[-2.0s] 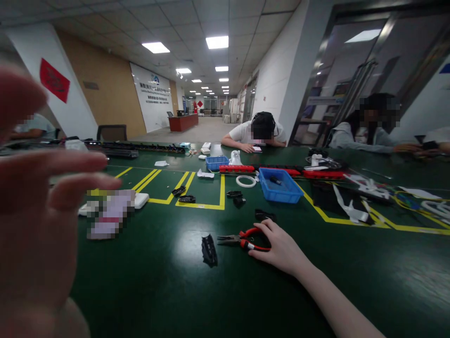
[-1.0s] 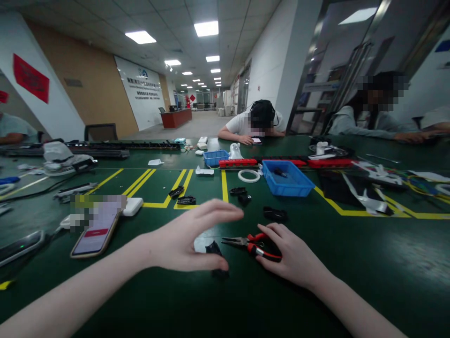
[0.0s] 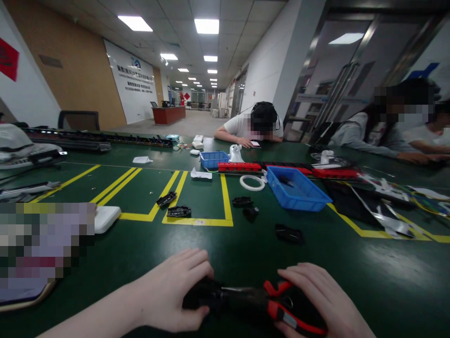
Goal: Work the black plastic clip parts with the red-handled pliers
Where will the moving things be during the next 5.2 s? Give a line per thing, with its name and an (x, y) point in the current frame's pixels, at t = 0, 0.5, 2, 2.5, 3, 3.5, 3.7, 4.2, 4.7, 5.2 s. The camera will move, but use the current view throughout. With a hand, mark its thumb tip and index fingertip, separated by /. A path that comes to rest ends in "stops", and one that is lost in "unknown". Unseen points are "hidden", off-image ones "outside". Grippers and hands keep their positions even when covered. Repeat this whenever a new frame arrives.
black plastic clip part: (205, 296) (207, 290) (209, 284) (209, 285) (211, 281) (213, 283) stops
left hand: (201, 313)/(211, 285) (210, 312)/(219, 281) (214, 296)/(222, 286) (212, 297)/(220, 293) (214, 293)/(229, 269) (214, 296)/(231, 274) stops
right hand: (285, 313)/(276, 272) (281, 308)/(273, 266) (278, 304)/(274, 268) (277, 309)/(272, 275) (276, 314)/(271, 278) (280, 313)/(275, 278) (279, 314)/(272, 279) (280, 317)/(272, 279) (277, 320)/(270, 280) (282, 319)/(277, 281)

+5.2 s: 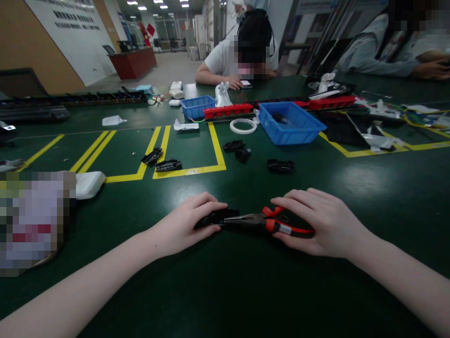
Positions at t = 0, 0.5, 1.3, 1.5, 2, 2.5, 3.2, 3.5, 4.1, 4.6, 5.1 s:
red-handled needle-nose pliers: (267, 221) (267, 219) (267, 219) (267, 218) (268, 219) (267, 219) (269, 218) (265, 219) (269, 218) (270, 219) (280, 202)
left hand: (216, 225)/(231, 207) (214, 225)/(230, 205) (214, 226)/(227, 222) stops
right hand: (277, 228)/(272, 203) (278, 223)/(274, 197) (277, 225)/(275, 200) (278, 225)/(275, 201) (278, 224)/(274, 200) (277, 225)/(274, 201) (279, 225)/(276, 203) (275, 227)/(272, 206) (279, 222)/(276, 199) (281, 219)/(278, 199) (285, 209)/(286, 177)

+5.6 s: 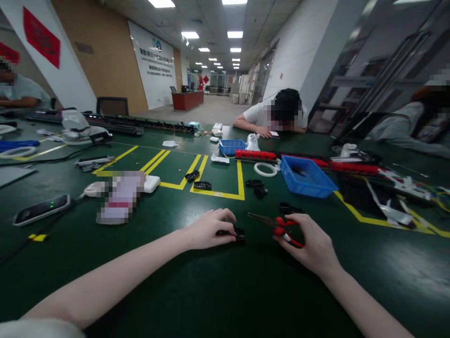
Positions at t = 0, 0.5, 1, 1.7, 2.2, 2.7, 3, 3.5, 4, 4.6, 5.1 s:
red-handled needle-nose pliers: (278, 225) (280, 232) (274, 239) (271, 244) (263, 215) (256, 216) (254, 220) (253, 223) stops
black plastic clip part: (231, 233) (238, 238) (238, 234) (241, 234) (238, 228) (239, 230) (237, 232) (236, 233) (236, 231) stops
left hand: (234, 239)/(234, 237) (238, 242)/(238, 240) (237, 241)/(239, 238) (237, 240)/(241, 238) (238, 237)/(242, 225) (245, 236)/(244, 229) (248, 241)/(238, 234) (248, 242)/(240, 235) (246, 241)/(242, 230) stops
right hand: (277, 234)/(284, 216) (282, 235)/(286, 220) (280, 238)/(269, 224) (269, 250)/(268, 232) (261, 218)/(260, 215) (258, 212)/(256, 213) (259, 215)/(255, 216) (258, 218)/(253, 218) (258, 217)/(255, 221) (253, 222)/(258, 222) (253, 225)/(254, 219)

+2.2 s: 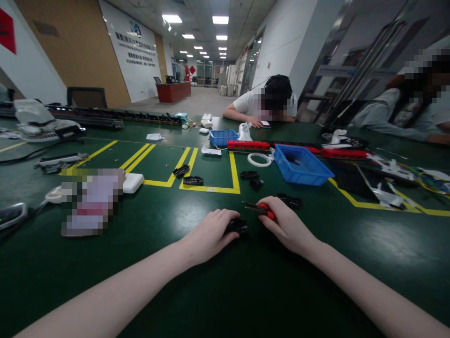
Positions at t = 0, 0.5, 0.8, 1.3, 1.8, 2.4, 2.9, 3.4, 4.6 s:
red-handled needle-nose pliers: (264, 210) (255, 212) (253, 217) (253, 220) (253, 222) (255, 220) (253, 221) (255, 219) (256, 214)
left hand: (237, 236)/(240, 222) (244, 235)/(243, 227) (248, 240)/(236, 233) (248, 242)/(238, 234) (245, 240)/(240, 228) (246, 238)/(242, 227) (245, 237)/(240, 226) (244, 235)/(241, 220) (246, 243)/(240, 227)
right hand: (261, 213)/(259, 209) (257, 206)/(255, 208) (258, 210)/(253, 211) (257, 213)/(252, 213) (257, 213)/(254, 217) (252, 219)/(257, 217) (252, 222)/(253, 215) (254, 216)/(258, 217) (258, 210)/(256, 208)

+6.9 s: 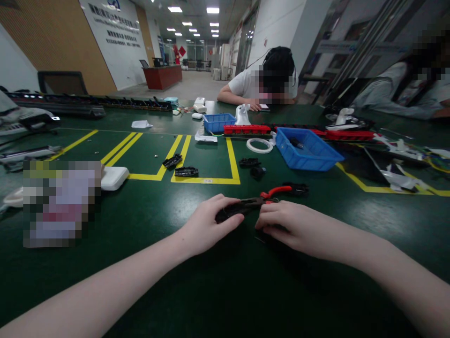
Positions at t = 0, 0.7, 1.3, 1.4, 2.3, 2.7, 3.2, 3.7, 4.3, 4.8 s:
red-handled needle-nose pliers: (265, 198) (265, 198) (265, 198) (265, 198) (265, 198) (265, 198) (265, 198) (265, 198) (267, 201) (283, 221)
black plastic clip part: (231, 212) (236, 228) (234, 228) (232, 226) (232, 226) (233, 226) (232, 226) (233, 226) (242, 226) (243, 226)
black plastic clip part: (295, 189) (295, 189) (295, 189) (295, 189) (295, 189) (295, 189) (295, 189) (295, 189) (295, 189) (312, 197)
left hand: (242, 215)/(244, 203) (241, 240)/(248, 214) (234, 237)/(246, 220) (236, 236)/(246, 219) (238, 233)/(246, 215) (238, 233)/(247, 215) (238, 234)/(247, 216) (238, 234)/(248, 216) (237, 230)/(249, 223) (237, 230)/(245, 228)

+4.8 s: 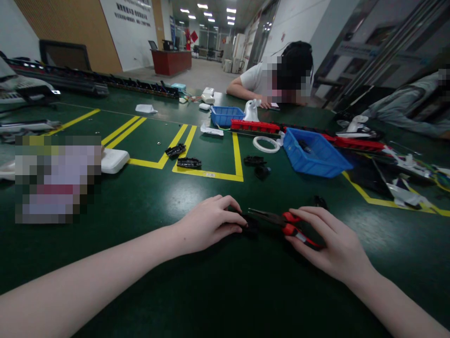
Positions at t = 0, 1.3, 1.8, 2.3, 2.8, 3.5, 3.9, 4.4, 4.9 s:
red-handled needle-nose pliers: (287, 223) (284, 231) (284, 231) (283, 230) (287, 230) (287, 232) (289, 232) (287, 234) (285, 232)
right hand: (290, 232)/(286, 210) (287, 240)/(285, 220) (288, 238)/(286, 216) (284, 238)/(286, 219) (287, 238)/(287, 219) (287, 239)/(286, 221) (289, 239)/(290, 222) (286, 240)/(287, 219) (285, 238)/(288, 218)

